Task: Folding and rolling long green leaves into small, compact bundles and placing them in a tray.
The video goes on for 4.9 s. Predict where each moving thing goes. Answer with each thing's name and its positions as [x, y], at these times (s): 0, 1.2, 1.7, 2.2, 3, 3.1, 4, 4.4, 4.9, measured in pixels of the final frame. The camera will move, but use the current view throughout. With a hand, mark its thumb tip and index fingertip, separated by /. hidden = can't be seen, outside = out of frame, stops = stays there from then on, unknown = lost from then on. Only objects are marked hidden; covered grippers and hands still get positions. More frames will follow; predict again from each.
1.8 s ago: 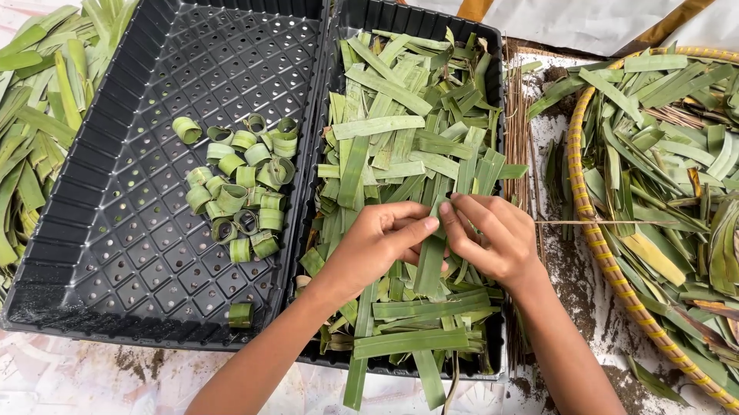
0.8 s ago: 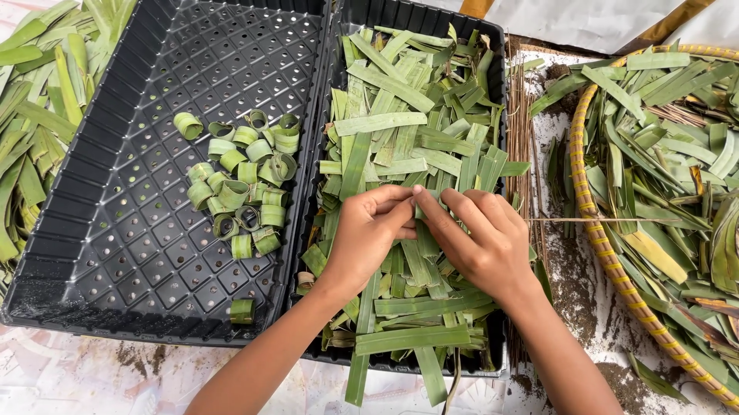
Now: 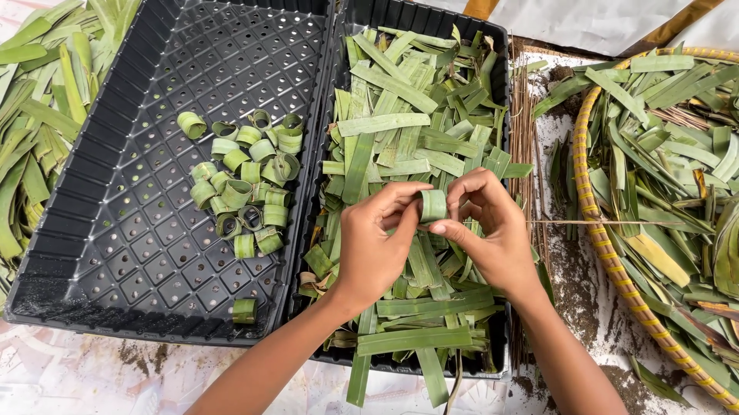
green leaf strip: [433, 205] [428, 189] [425, 188] [431, 196] [437, 211] stops
thin brown stick: [559, 221] [558, 221] [552, 243] [549, 272] [557, 258] [554, 260] [548, 253] stops
left hand: [415, 204]/[432, 188] [419, 196]/[423, 191] [418, 196]/[420, 198] [424, 206]/[430, 206] [421, 206]/[435, 209] [421, 205]/[435, 208] [427, 211]/[433, 213] [427, 212]/[432, 216] [431, 219]/[433, 221]
right hand: [432, 221]/[451, 201] [461, 223]/[456, 223] [449, 208]/[437, 214] [451, 216]/[437, 230] [454, 214]/[447, 230] [450, 216]/[444, 231] [446, 208]/[438, 225] [446, 212]/[437, 226] [445, 215]/[439, 232]

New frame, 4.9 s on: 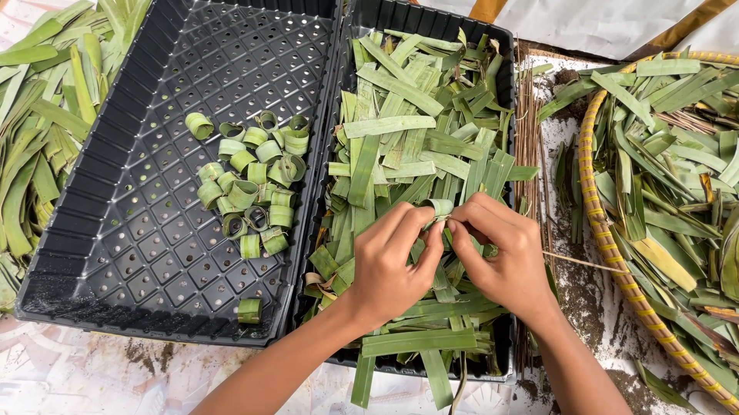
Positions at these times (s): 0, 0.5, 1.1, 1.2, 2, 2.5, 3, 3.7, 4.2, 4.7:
green leaf strip: [439, 209] [443, 211] [428, 198] [433, 202] [429, 224] [331, 220] [309, 192] [274, 148] stops
thin brown stick: [550, 254] [562, 246] [566, 209] [560, 210] stops
left hand: [437, 220]/[439, 223] [436, 219]/[447, 220] [422, 206]/[417, 182] [423, 206]/[420, 185] [417, 208]/[422, 204] [263, 229]/[274, 212] [291, 226]/[294, 196] [388, 237]/[387, 214] [365, 242]/[387, 235] [378, 241]/[390, 229]
right hand: [451, 217]/[445, 234] [466, 212]/[458, 235] [487, 195]/[483, 182] [469, 200]/[454, 172] [435, 218]/[428, 221] [334, 222]/[334, 226] [369, 195]/[352, 191] [439, 234]/[435, 218] [422, 209]/[424, 203] [425, 213]/[415, 207]

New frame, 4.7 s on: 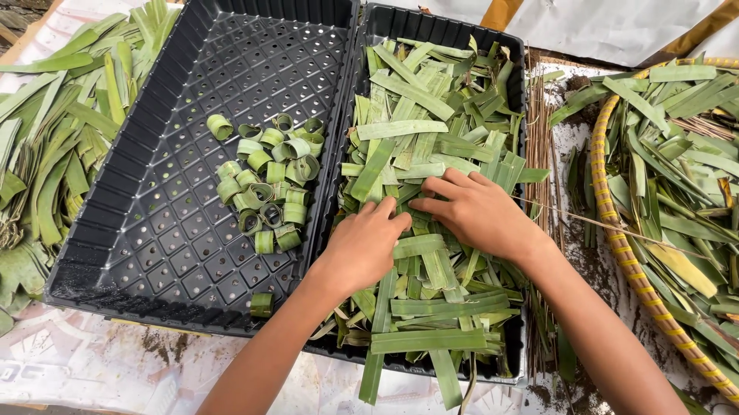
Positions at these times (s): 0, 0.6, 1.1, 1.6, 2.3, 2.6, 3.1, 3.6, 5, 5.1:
green leaf strip: hidden [413, 232] [434, 197] [440, 239] [443, 226] [450, 214] [439, 221] [442, 221] [459, 215] [453, 216]
left hand: [390, 242]/[402, 230] [401, 221]/[406, 219] [421, 210]/[427, 199] [438, 231]/[443, 223] [436, 222]/[441, 217] [429, 221]/[444, 216] [426, 220]/[442, 204] [426, 219]/[445, 206] [454, 228]/[457, 221] [452, 223]/[452, 219]
right hand: [436, 216]/[427, 209] [435, 236]/[429, 232] [413, 268]/[408, 265] [479, 197]/[475, 194] [471, 226]/[453, 220] [454, 217]/[451, 201] [447, 237]/[439, 231] [442, 235]/[449, 230] [462, 221]/[465, 235] [463, 215]/[462, 229]

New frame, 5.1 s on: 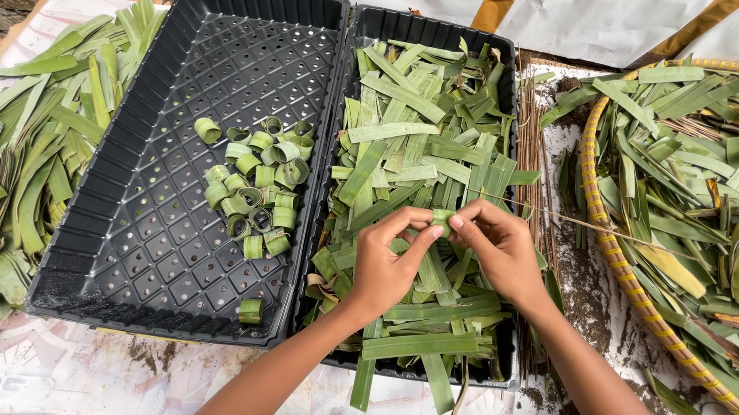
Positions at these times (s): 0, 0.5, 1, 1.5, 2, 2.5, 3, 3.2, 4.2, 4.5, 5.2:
green leaf strip: [442, 219] [415, 206] [440, 184] [450, 183] [454, 187] [457, 196] [454, 199] [457, 200] [459, 204] [458, 203] [447, 202]
thin brown stick: [562, 217] [562, 217] [571, 217] [566, 254] [561, 260] [555, 270] [571, 242] [573, 242] [560, 248] [567, 229] [559, 214]
left hand: [441, 226]/[441, 222] [412, 214]/[413, 211] [433, 193]/[433, 184] [442, 192]/[444, 191] [438, 203]/[445, 198] [445, 212]/[457, 210] [430, 199]/[448, 204] [434, 198]/[452, 204] [452, 222]/[458, 226] [444, 211]/[455, 215] [433, 206]/[428, 194]
right hand: [452, 218]/[451, 232] [467, 197]/[480, 192] [482, 197]/[486, 205] [466, 198]/[456, 206] [467, 207]/[456, 219] [464, 213]/[456, 228] [467, 210]/[454, 214] [473, 210]/[458, 215] [465, 212]/[462, 225] [467, 207]/[463, 221] [465, 210]/[450, 185]

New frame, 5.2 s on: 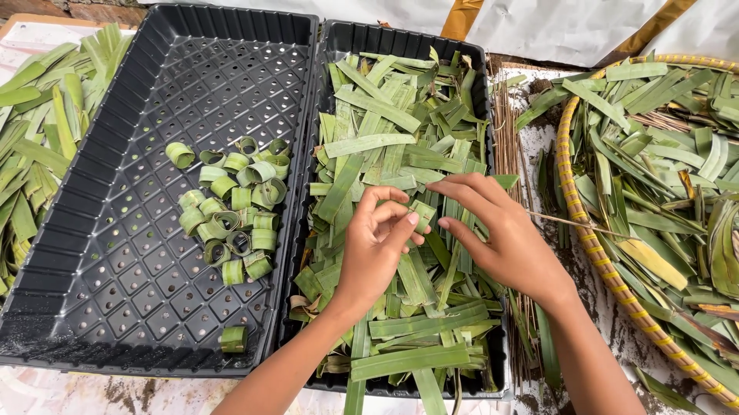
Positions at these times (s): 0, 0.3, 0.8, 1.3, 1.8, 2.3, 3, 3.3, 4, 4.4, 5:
green leaf strip: [421, 213] [425, 230] [367, 240] [313, 221] [249, 199] stops
green leaf strip: hidden hidden hidden hidden hidden hidden hidden hidden [398, 191] [407, 207] [427, 235]
left hand: [411, 216]/[406, 204] [415, 221]/[409, 211] [353, 193]/[361, 183] [257, 168]/[272, 172] [378, 239]/[380, 222] [351, 221]/[349, 206] [316, 194]/[315, 194] [362, 229]/[367, 216] [368, 204]/[370, 177] [382, 196]/[373, 172] [422, 234]/[428, 233]
right hand: [444, 218]/[427, 194] [431, 239]/[415, 219] [389, 250]/[378, 235] [303, 193]/[297, 176] [410, 216]/[398, 196] [411, 219]/[401, 200] [418, 204]/[415, 176] [427, 194]/[422, 178] [433, 189]/[427, 191] [464, 223]/[451, 224] [443, 210]/[445, 195]

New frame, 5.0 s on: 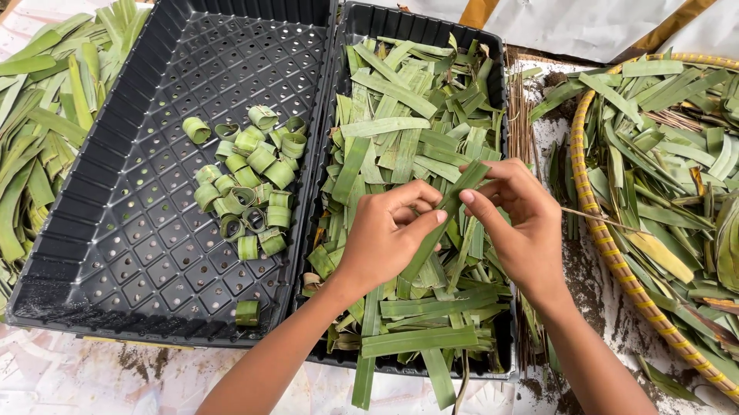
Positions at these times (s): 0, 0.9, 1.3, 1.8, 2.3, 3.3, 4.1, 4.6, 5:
green leaf strip: [445, 217] [440, 226] [435, 226] [435, 208] [450, 207] [456, 199] [455, 200] [452, 187] [441, 191]
thin brown stick: [566, 210] [566, 210] [566, 210] [566, 210] [566, 210] [566, 210] [566, 210] [558, 215] [550, 214]
left hand: [440, 216]/[447, 215] [442, 214]/[450, 221] [423, 204]/[447, 198] [422, 205]/[440, 184] [430, 209]/[457, 184] [440, 212]/[453, 202] [446, 208]/[450, 207] [442, 201]/[444, 194] [435, 200]/[436, 197]
right hand: [462, 192]/[464, 177] [472, 206]/[453, 199] [450, 214]/[445, 204] [432, 246]/[434, 215] [444, 213]/[453, 221] [454, 208]/[461, 221] [458, 197]/[457, 215] [478, 186]/[478, 190] [463, 212]/[473, 211]

